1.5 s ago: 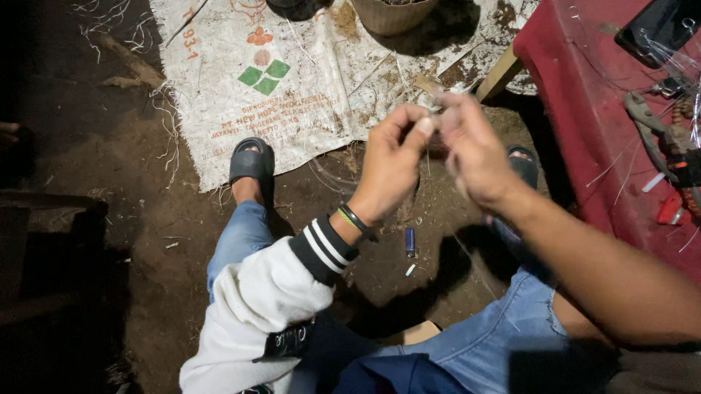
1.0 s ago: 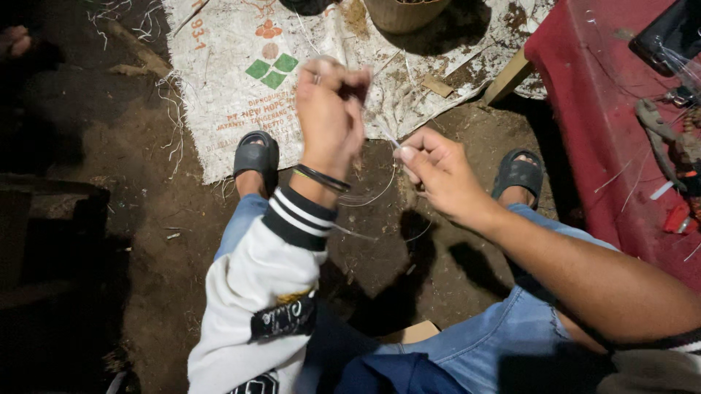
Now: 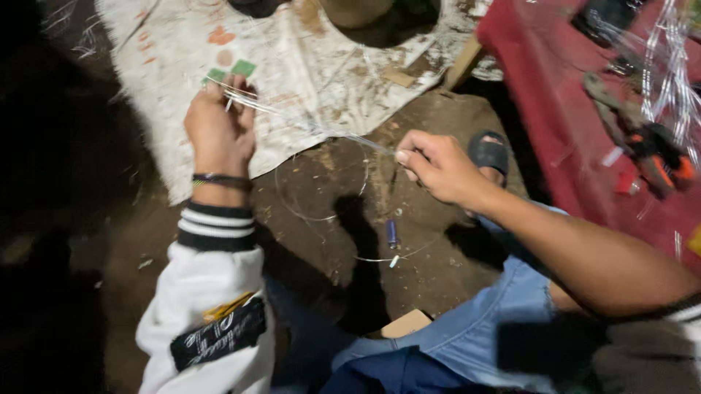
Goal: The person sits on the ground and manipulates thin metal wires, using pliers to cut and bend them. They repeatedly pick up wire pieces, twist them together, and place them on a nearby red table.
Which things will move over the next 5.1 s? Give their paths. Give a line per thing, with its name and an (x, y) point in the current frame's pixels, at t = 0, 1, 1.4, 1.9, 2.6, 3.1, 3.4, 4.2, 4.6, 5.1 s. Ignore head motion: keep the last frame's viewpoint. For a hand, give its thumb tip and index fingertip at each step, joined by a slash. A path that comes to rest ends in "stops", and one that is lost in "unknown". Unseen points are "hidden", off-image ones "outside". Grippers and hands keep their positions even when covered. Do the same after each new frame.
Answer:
orange and black cutting pliers: (648, 149) (648, 149) (651, 145) outside (462, 206) (462, 207) (465, 204) (468, 215) (477, 200) (638, 127)
bunch of thin metal wires: (323, 129) (421, 176) (375, 109) (417, 151) (429, 174) (431, 179) (434, 177) (442, 192) (419, 153) (407, 150)
left hand: (217, 93)/(217, 89) (417, 180)/(421, 183) (376, 108)/(382, 108) (408, 158)/(416, 156) (424, 180)/(436, 176) (426, 184)/(438, 180) (430, 182)/(439, 179) (436, 199)/(465, 176) (414, 161)/(433, 128) (398, 157)/(421, 127)
right hand: (400, 156)/(403, 162) (526, 136)/(547, 106) (630, 177)/(665, 162) outside (460, 230)/(459, 213) (456, 227)/(460, 209) (460, 223)/(463, 207) (459, 231)/(463, 209) (477, 220)/(478, 195) (622, 128)/(672, 99)

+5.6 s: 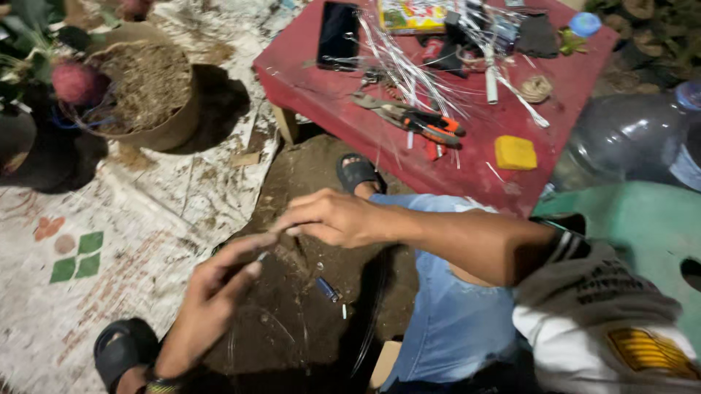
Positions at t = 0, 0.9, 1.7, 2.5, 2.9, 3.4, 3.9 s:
bunch of thin metal wires: (263, 255) (168, 271) (196, 254) (166, 244) (174, 240) (173, 237) (159, 251)
left hand: (260, 266)/(272, 238) (147, 255)/(149, 247) (175, 243)/(170, 241) (141, 242)/(127, 228) (150, 235)/(139, 221) (148, 238)/(119, 217) (63, 244)/(77, 245)
right hand: (296, 233)/(277, 229) (213, 245)/(205, 244) (206, 249)/(203, 245) (183, 253)/(179, 249) (194, 242)/(190, 234) (192, 235)/(191, 231) (191, 248)/(190, 253)

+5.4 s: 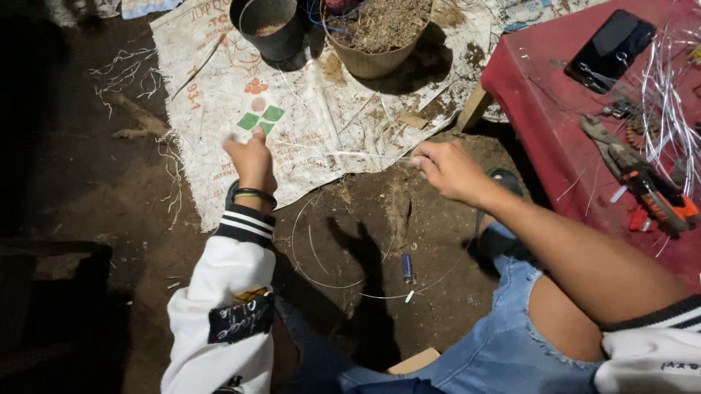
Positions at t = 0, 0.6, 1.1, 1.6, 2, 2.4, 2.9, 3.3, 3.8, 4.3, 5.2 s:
orange and black cutting pliers: (646, 186) (646, 186) (646, 186) (646, 186) (646, 186) (646, 186) (646, 186) (646, 186) (646, 186) (646, 186) (643, 172)
bunch of thin metal wires: (350, 153) (396, 182) (409, 171) (424, 139) (428, 128) (406, 137) (328, 151) (318, 160) (351, 153) (402, 198) (375, 155)
left hand: (238, 126)/(233, 124) (401, 183)/(394, 182) (380, 182)/(387, 172) (414, 152)/(413, 159) (422, 143)/(428, 148) (398, 125)/(403, 129) (257, 95)/(255, 96) (212, 109)/(217, 105) (242, 122)/(209, 118) (400, 201)/(396, 207) (370, 159)/(377, 159)
right hand: (415, 160)/(414, 160) (410, 183)/(408, 177) (429, 174)/(432, 167) (441, 128)/(437, 126) (444, 112)/(440, 110) (421, 121)/(407, 114) (369, 178)/(365, 184) (368, 182)/(371, 190) (402, 169)/(407, 169) (417, 200)/(414, 194) (632, 187)/(672, 174)

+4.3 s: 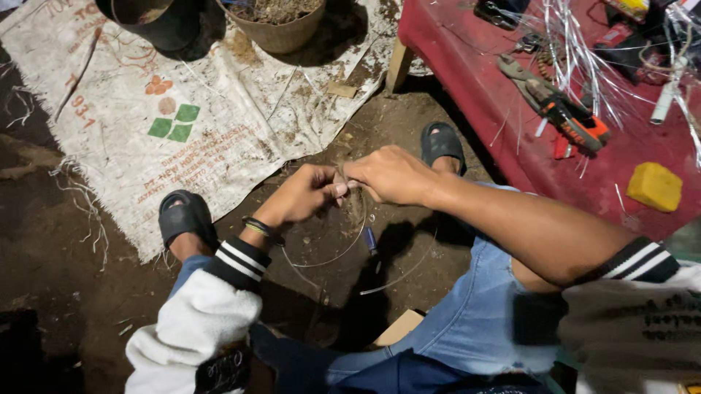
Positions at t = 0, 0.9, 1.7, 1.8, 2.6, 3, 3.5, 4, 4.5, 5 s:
orange and black cutting pliers: (565, 115) (560, 108) (373, 180) (365, 179) (360, 177) (368, 179) (369, 176) (515, 86) (541, 113) (541, 113)
bunch of thin metal wires: (346, 184) (307, 146) (320, 152) (321, 153) (329, 156) (330, 164) (332, 168) (288, 164) (286, 232) (340, 272)
left hand: (345, 188)/(343, 195) (303, 151)/(310, 150) (319, 157)/(326, 151) (320, 158)/(327, 152) (329, 162)/(336, 158) (322, 175)/(337, 142) (324, 174)/(341, 138) (299, 154)/(309, 120) (385, 244)/(384, 242) (415, 286)/(415, 285)
right hand: (362, 183)/(357, 178) (555, 124)/(585, 105) (368, 199)/(368, 184) (374, 200)/(367, 178) (359, 193)/(358, 163) (368, 196)/(362, 165) (365, 196)/(361, 169) (502, 111)/(521, 68) (399, 162)/(391, 142) (277, 248)/(255, 215)

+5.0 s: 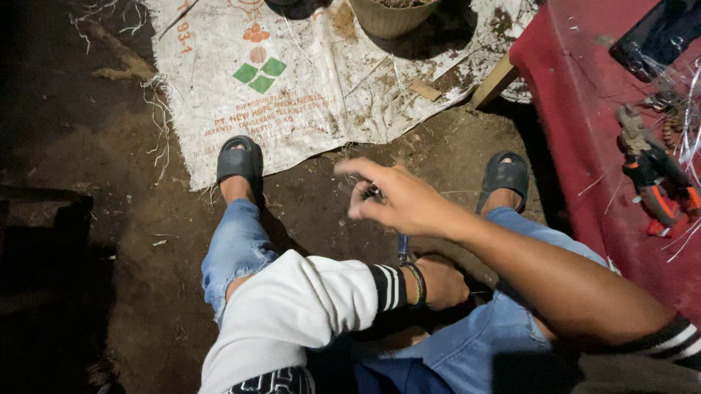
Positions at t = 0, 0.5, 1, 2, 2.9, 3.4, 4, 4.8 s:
bunch of thin metal wires: (378, 257) (447, 177) (408, 171) (444, 147) (448, 163) (419, 168) (428, 137) (415, 134)
left hand: (450, 298)/(448, 297) (444, 245)/(450, 237) (408, 138)/(418, 143) (425, 150)/(426, 148) (437, 161)/(444, 135) (413, 183)/(408, 173) (406, 152)/(409, 142) (402, 151)/(410, 135)
right hand: (351, 213)/(340, 173) (437, 129)/(430, 134) (472, 118)/(444, 125) (471, 143)/(467, 147) (450, 168)/(450, 166) (442, 185)/(442, 180) (442, 162)/(447, 161) (429, 151)/(438, 154)

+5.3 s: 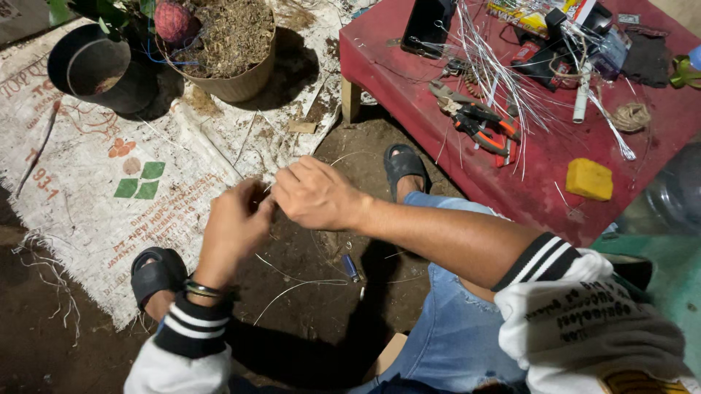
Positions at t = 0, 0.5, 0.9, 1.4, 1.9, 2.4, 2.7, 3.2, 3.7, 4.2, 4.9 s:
bunch of thin metal wires: (269, 189) (265, 191) (277, 201) (281, 206) (265, 184) (278, 202) (287, 225) (288, 223) (247, 205) (193, 228) (130, 255)
left hand: (270, 197)/(264, 193) (263, 191)/(268, 192) (269, 201)/(275, 202) (276, 206)/(280, 204) (253, 187)/(257, 181) (265, 209)/(267, 206) (277, 217)/(279, 211) (283, 218)/(287, 210) (237, 209)/(239, 206) (184, 223)/(187, 219) (111, 242)/(118, 238)
right hand: (287, 196)/(292, 193) (279, 207)/(284, 192) (286, 207)/(289, 212) (294, 202)/(288, 214) (287, 181)/(276, 195) (293, 194)/(290, 208) (307, 201)/(300, 215) (309, 200)/(298, 214) (268, 191)/(258, 201) (224, 269)/(194, 222) outside

